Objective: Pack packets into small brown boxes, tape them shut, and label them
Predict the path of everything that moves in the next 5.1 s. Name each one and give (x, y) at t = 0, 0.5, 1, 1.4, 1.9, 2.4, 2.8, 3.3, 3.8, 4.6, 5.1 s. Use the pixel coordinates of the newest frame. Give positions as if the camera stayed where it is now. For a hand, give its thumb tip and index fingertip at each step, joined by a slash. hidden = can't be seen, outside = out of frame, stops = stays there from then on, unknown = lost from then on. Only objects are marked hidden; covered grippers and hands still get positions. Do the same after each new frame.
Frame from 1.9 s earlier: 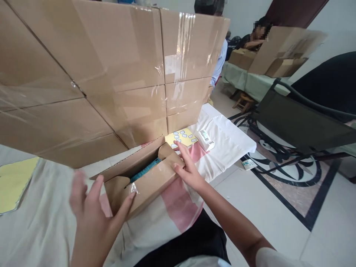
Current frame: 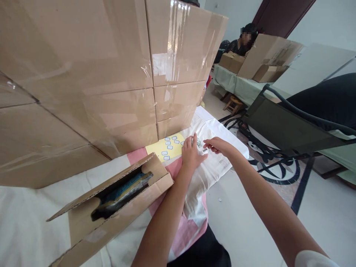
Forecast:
small brown cardboard box: (114, 208) (114, 208) (114, 208) (114, 208) (114, 208) (114, 208) (133, 196) (143, 184) (137, 190) stops
strip of clear tape: hidden hidden hidden hidden hidden (210, 166) (203, 202) (143, 198) (142, 180) (144, 186) (136, 191)
left hand: (206, 154)/(196, 133) (206, 154)/(195, 133) (207, 152)/(195, 134) (206, 152)/(196, 134) (205, 151)/(196, 134) (210, 153)/(205, 137) (130, 202)/(133, 183) (125, 210)/(131, 185) (137, 210)/(144, 210) (136, 212)/(144, 201) (131, 209)/(142, 203)
right hand: (202, 142)/(205, 148) (203, 145)/(212, 148) (206, 154)/(215, 157) (206, 154)/(210, 159) (204, 154)/(208, 160) (214, 164)/(214, 169) (205, 196)/(204, 195) (147, 208)/(143, 157) (139, 184)/(140, 154) (157, 192)/(144, 169) (154, 194)/(138, 182)

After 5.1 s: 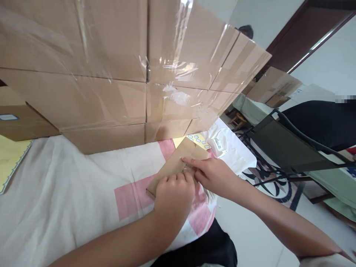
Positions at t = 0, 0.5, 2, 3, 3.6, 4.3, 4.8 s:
small brown cardboard box: (178, 169) (179, 169) (159, 165) (159, 165) (159, 165) (159, 165) (135, 171)
strip of clear tape: (187, 167) (173, 159) stops
small blue-edged label sticker: hidden hidden (210, 148) (206, 149) (204, 151) (202, 154) (193, 159)
left hand: (183, 180)/(187, 179) (188, 190)/(183, 171) (209, 150)/(207, 150) (205, 151)/(204, 153) (204, 151)/(203, 154) (166, 188)/(169, 189) (115, 181)/(120, 165)
right hand: (200, 172)/(183, 162) (219, 166)/(216, 164) (211, 147)/(209, 154) (214, 145)/(214, 145) (207, 149)/(206, 149) (204, 154)/(200, 156) (195, 159)/(190, 160)

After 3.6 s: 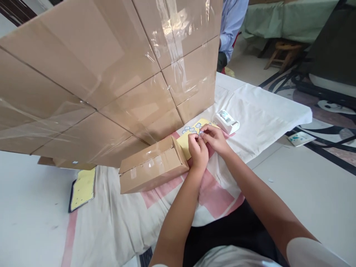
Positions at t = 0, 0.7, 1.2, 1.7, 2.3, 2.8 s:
small brown cardboard box: (152, 166) (152, 166) (149, 171) stops
small blue-edged label sticker: (199, 136) (191, 143) (183, 151) (183, 151) (183, 149) (181, 149)
left hand: (200, 136)/(200, 139) (147, 190)/(145, 192) (122, 187)/(128, 173) (125, 184)/(128, 171) stops
right hand: (201, 134)/(200, 134) (191, 143)/(192, 145) (182, 152)/(183, 152) (181, 154)/(182, 153) (182, 152)/(183, 151) (181, 153)/(179, 144)

